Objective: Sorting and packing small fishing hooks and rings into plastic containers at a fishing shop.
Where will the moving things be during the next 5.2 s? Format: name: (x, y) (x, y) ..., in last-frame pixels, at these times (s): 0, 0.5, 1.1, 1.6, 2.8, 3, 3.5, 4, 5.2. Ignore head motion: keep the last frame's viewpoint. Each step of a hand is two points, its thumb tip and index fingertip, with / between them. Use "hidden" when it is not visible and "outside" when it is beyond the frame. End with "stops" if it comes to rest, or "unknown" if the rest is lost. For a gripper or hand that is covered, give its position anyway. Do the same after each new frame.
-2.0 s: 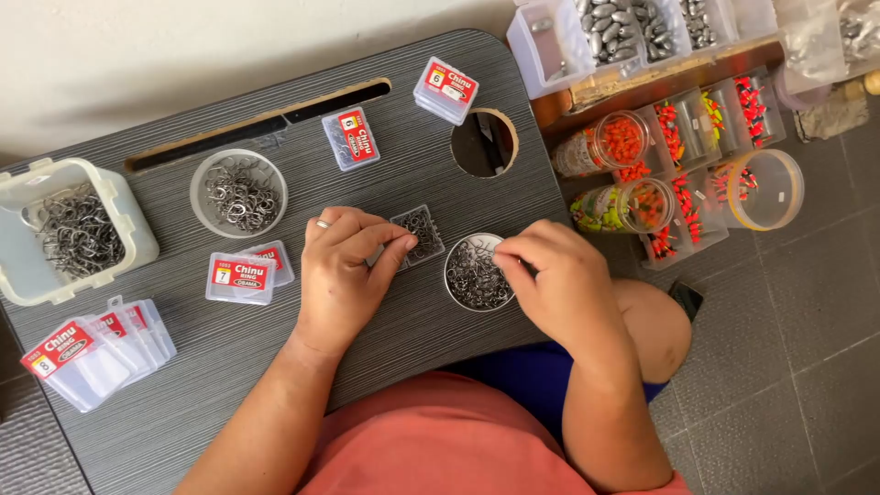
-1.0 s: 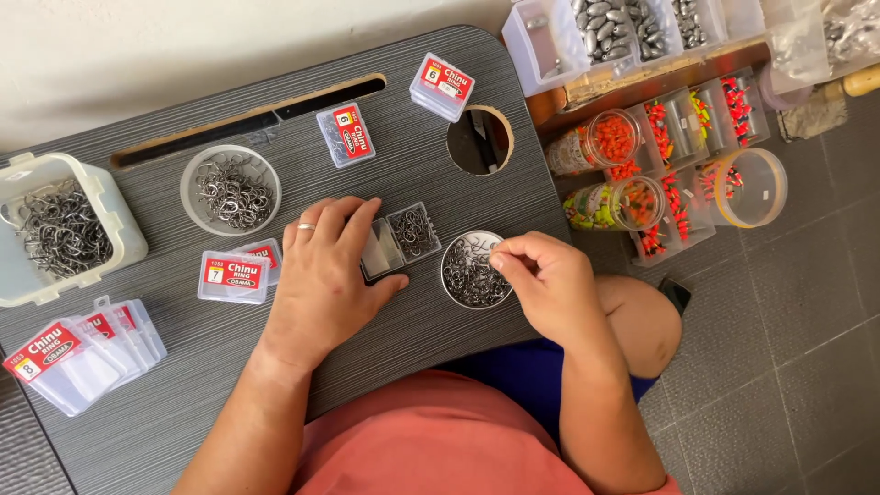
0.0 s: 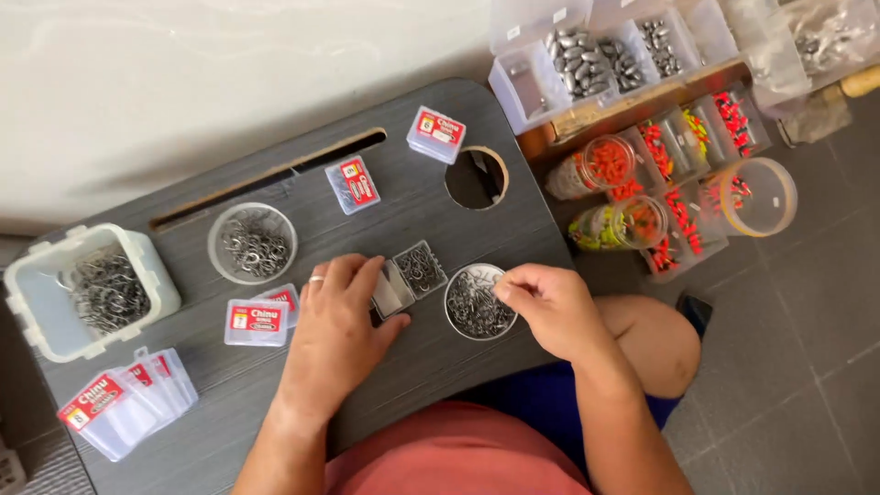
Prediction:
left hand: (401, 322)/(380, 260) (393, 313)/(375, 247) (393, 321)/(378, 248) (393, 322)/(378, 248) (404, 315)/(377, 232) (415, 302)/(394, 237) (414, 306)/(395, 247) (416, 304)/(400, 244) (408, 290)/(398, 243)
right hand: (500, 289)/(499, 302) (505, 300)/(498, 302) (500, 289)/(493, 289) (510, 289)/(500, 290) (443, 263)/(440, 260) (440, 270)/(438, 264) (437, 279)/(440, 280) (459, 252)/(450, 255) (412, 287)/(431, 256)

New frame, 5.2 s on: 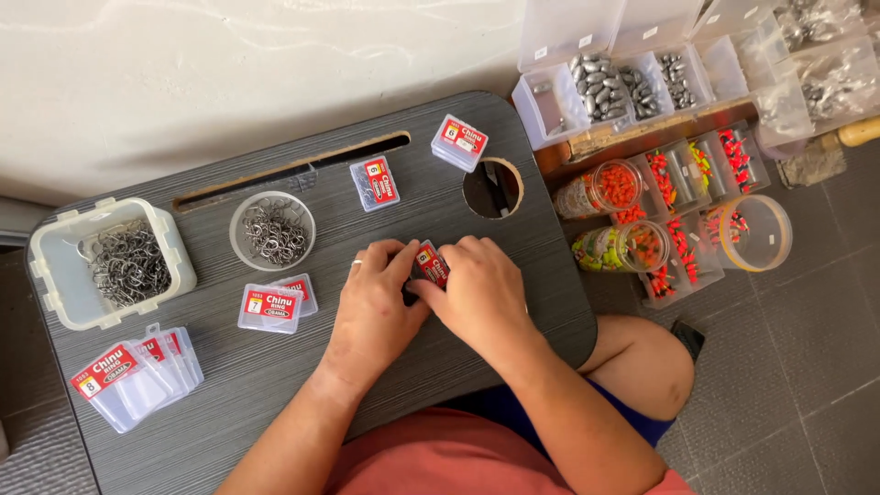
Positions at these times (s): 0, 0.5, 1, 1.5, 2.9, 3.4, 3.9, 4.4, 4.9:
small clear plastic hook box with red size 6 label: (429, 265) (411, 240) (372, 177) stops
small clear plastic hook box with red size 6 label: (461, 140) (461, 140) (449, 137) (415, 264) (429, 299) (428, 300) (423, 284) (436, 267) (437, 269)
left hand: (418, 290)/(413, 243) (401, 268)/(374, 218) (378, 267)/(356, 215) (437, 286)/(392, 227) (432, 314)/(440, 267) (431, 308)/(442, 271) (443, 308)/(420, 267) (417, 287)/(423, 250) (436, 296)/(426, 243)
right hand: (424, 287)/(444, 258) (393, 262)/(419, 201) (402, 149)/(446, 115) (408, 298)/(419, 248) (441, 303)/(461, 279) (436, 304)/(455, 284) (445, 264)/(444, 259) (450, 252)/(447, 248) (495, 319)/(491, 309)

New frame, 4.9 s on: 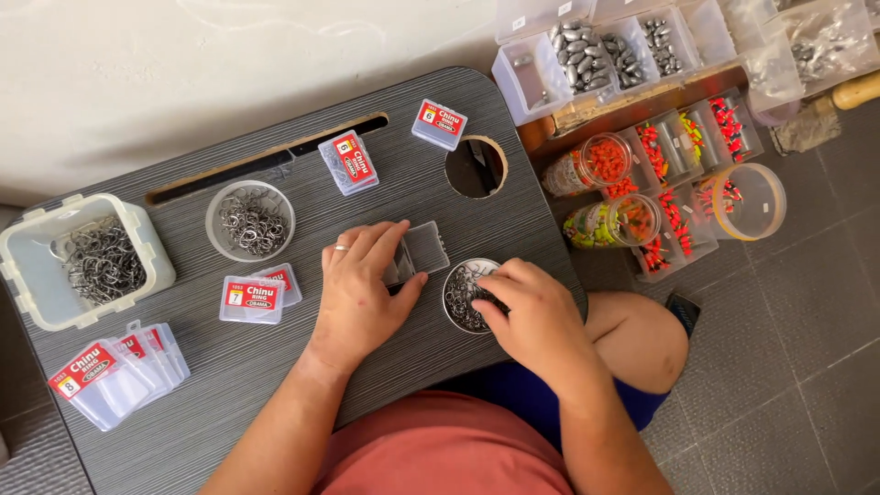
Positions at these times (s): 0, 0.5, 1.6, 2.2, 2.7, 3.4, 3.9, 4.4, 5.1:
small metal fishing hooks: hidden hidden hidden hidden hidden (489, 290) (478, 298) (479, 297) (479, 307)
left hand: (420, 278)/(407, 224) (420, 280)/(404, 224) (420, 286)/(410, 237) (419, 286)/(411, 236) (419, 286)/(411, 236) (442, 290)/(431, 260) (480, 306)/(477, 301) (471, 297)/(470, 302) (476, 307)/(478, 313)
right hand: (481, 298)/(476, 288) (496, 295)/(492, 295) (443, 251)/(430, 243) (485, 277)/(482, 281) (487, 289)/(481, 292) (496, 287)/(489, 285) (487, 293)/(479, 291) (493, 289)/(486, 284) (486, 304)/(479, 299)

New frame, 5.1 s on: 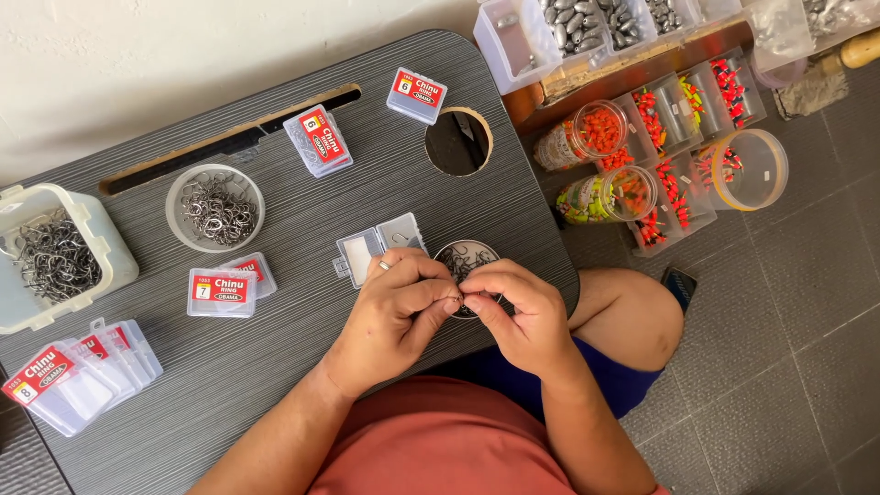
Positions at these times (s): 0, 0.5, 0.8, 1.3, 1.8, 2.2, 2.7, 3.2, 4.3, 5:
small metal fishing hooks: (461, 296) (436, 296) (419, 304) hidden hidden hidden hidden hidden hidden hidden
left hand: (457, 295)/(460, 301) (440, 296)/(438, 301) (429, 300)/(428, 309) (378, 255)/(378, 255) (376, 237)/(375, 242) (390, 253)/(391, 242) (409, 269)/(391, 218) (405, 274)/(390, 220) stops
right hand: (468, 292)/(461, 286) (449, 294)/(438, 296) (427, 307)/(421, 309) (422, 271)/(413, 278) (418, 234)/(411, 237) (422, 239)/(414, 238) (464, 264)/(461, 264) (473, 263)/(469, 264) (457, 253)/(451, 254) (466, 263)/(463, 269)

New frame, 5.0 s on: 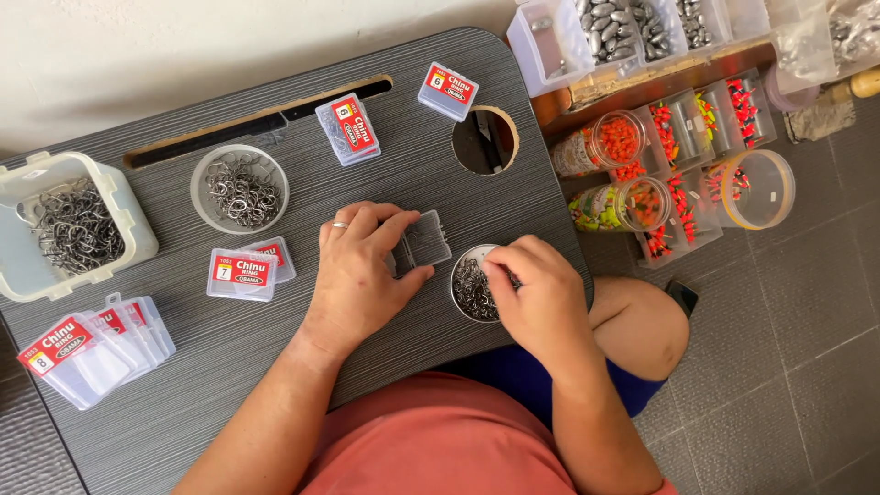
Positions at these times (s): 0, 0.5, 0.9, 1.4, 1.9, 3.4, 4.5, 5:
left hand: (430, 273)/(415, 217) (430, 273)/(416, 217) (461, 281)/(442, 251) (429, 273)/(406, 205) (421, 273)/(409, 218) (417, 277)/(398, 198) (426, 272)/(411, 216) (425, 274)/(412, 216)
right hand: (490, 261)/(487, 267) (503, 265)/(498, 268) (494, 262)/(486, 261) (489, 216)/(477, 218) (486, 225)/(476, 230) (460, 234)/(446, 237) (500, 278)/(496, 277) (503, 280)/(499, 258)

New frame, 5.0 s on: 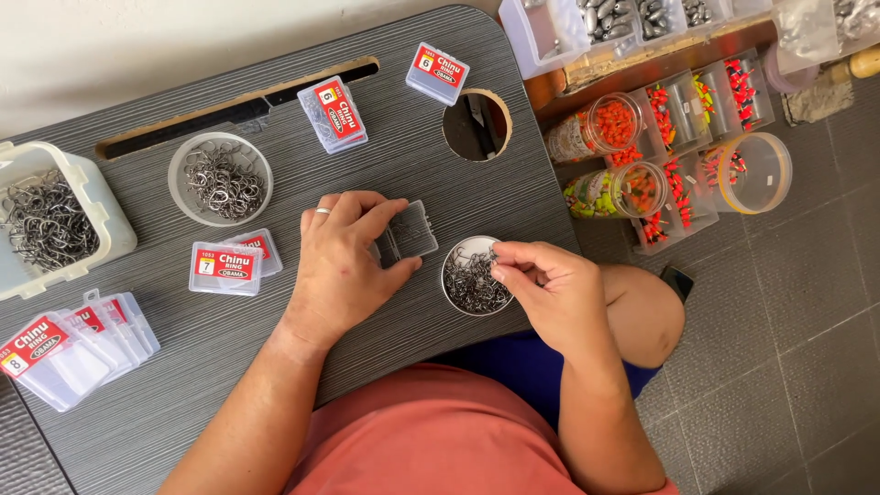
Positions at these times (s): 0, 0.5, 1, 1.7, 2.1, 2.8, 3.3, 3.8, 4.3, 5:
small clear plastic hook box with red size 6 label: (407, 232) (405, 232) (414, 230) (416, 231) (436, 230) (414, 232) stops
left hand: (417, 264)/(402, 205) (417, 262)/(401, 206) (414, 272)/(406, 209) (418, 266)/(409, 207) (445, 270)/(435, 211) (419, 270)/(410, 207) (419, 265)/(409, 202) (421, 265)/(411, 202) (435, 256)/(422, 217) (467, 267)/(467, 272)
right hand: (497, 269)/(493, 247) (442, 229)/(427, 218) (464, 266)/(460, 265) (499, 266)/(485, 273) (514, 264)/(508, 268) (457, 243)/(442, 244) (493, 247)/(480, 249) (487, 253)/(479, 262) (493, 259)/(486, 260) (497, 273)/(490, 274)

